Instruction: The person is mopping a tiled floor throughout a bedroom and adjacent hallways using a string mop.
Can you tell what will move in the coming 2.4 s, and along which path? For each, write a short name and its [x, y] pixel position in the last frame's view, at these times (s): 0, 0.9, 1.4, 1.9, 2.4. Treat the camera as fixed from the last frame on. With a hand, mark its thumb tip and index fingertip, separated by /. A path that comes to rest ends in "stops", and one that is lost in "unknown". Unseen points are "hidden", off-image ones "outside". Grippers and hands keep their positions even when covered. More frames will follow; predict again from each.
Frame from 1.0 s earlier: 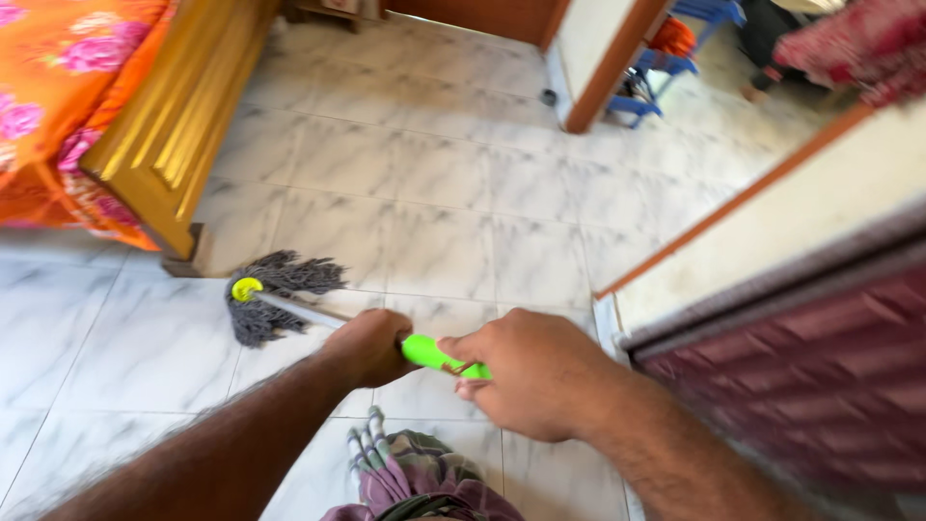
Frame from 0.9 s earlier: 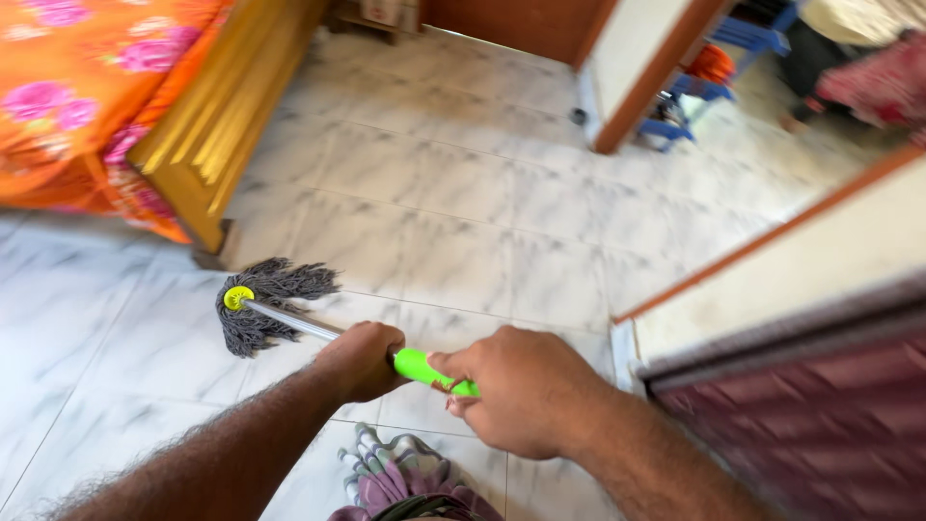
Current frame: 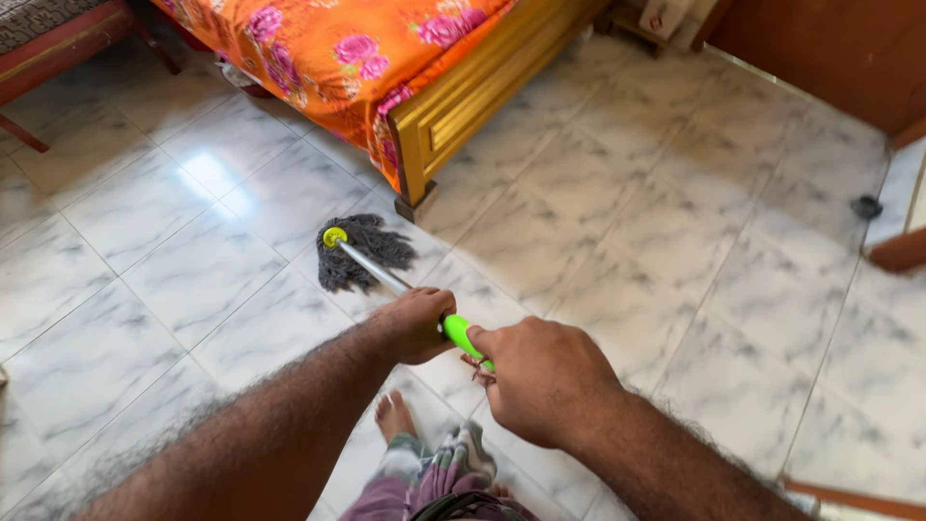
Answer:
string mop with green grip: [388, 278] [284, 139] [298, 83] [275, 63] [188, 33]
left hand: [455, 348]/[445, 318] [360, 198]/[356, 192] [349, 150]/[346, 144] [327, 130]/[327, 124] [260, 94]/[259, 93]
right hand: [496, 380]/[481, 350] [351, 169]/[353, 165] [361, 93]/[363, 99] [331, 67]/[337, 74] [230, 25]/[244, 32]

